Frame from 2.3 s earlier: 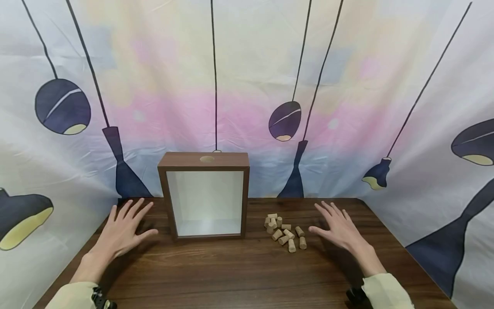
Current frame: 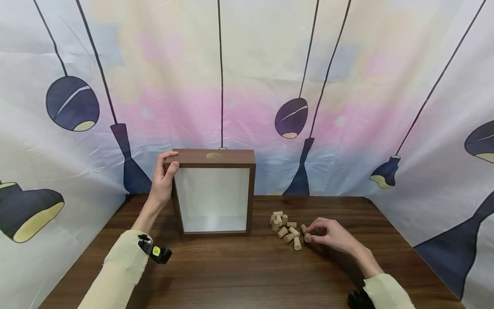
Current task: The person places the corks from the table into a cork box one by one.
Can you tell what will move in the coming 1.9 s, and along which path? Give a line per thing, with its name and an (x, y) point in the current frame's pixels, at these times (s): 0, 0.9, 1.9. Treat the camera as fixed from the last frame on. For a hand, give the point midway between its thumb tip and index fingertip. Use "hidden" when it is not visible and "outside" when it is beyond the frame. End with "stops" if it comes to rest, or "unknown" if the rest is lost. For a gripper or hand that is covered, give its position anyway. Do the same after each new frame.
tan wine cork: (307, 238) (290, 197) (255, 160)
right hand: (302, 236) (287, 196) (251, 161)

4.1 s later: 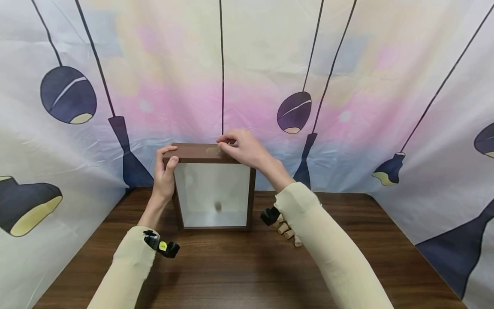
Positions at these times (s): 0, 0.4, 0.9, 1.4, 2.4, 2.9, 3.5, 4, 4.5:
right hand: (211, 144) (229, 143) (250, 147) (265, 158) (286, 189) (292, 203) (298, 219) stops

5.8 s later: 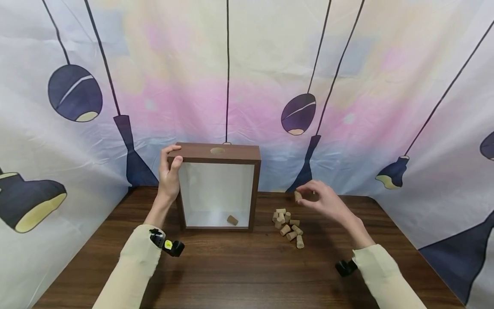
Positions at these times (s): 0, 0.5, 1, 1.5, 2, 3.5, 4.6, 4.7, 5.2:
tan wine cork: (298, 197) (294, 181) (282, 162) (261, 155) (249, 150) (216, 149) (221, 210) stops
right hand: (291, 197) (287, 182) (276, 164) (255, 157) (242, 151) (210, 147) (251, 149) (254, 150) (270, 163)

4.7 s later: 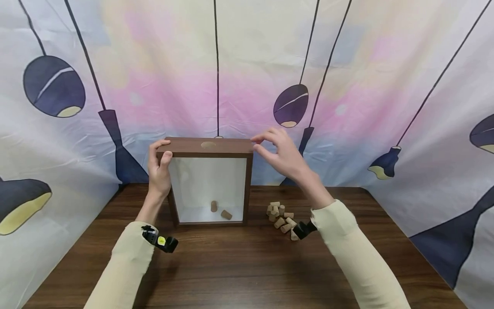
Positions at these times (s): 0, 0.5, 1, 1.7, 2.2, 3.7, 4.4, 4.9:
tan wine cork: (294, 235) (294, 235) (294, 235) (294, 235) (294, 235) (295, 233) (293, 225) (284, 186)
right hand: (246, 144) (263, 158) (270, 176) (276, 201) (282, 217) (288, 235) (285, 228) (278, 194)

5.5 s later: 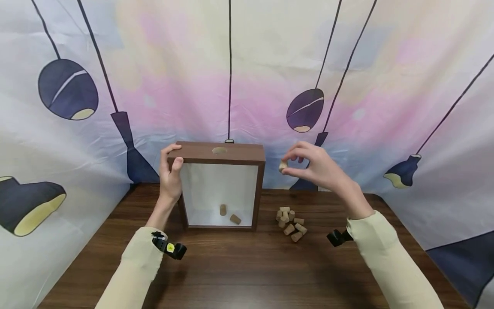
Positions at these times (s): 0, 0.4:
tan wine cork: (283, 167) (277, 157)
right hand: (277, 168) (270, 157)

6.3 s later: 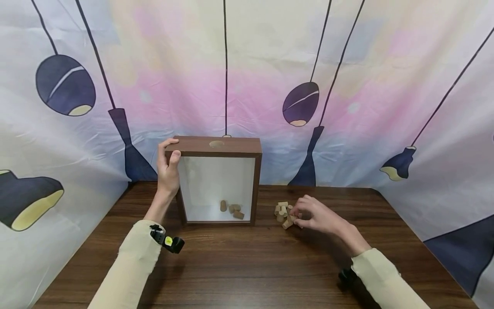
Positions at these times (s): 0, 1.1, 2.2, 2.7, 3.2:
tan wine cork: (293, 218) (278, 182) (248, 149) (230, 139) (214, 142)
right hand: (286, 219) (273, 184) (244, 150) (226, 140) (210, 140)

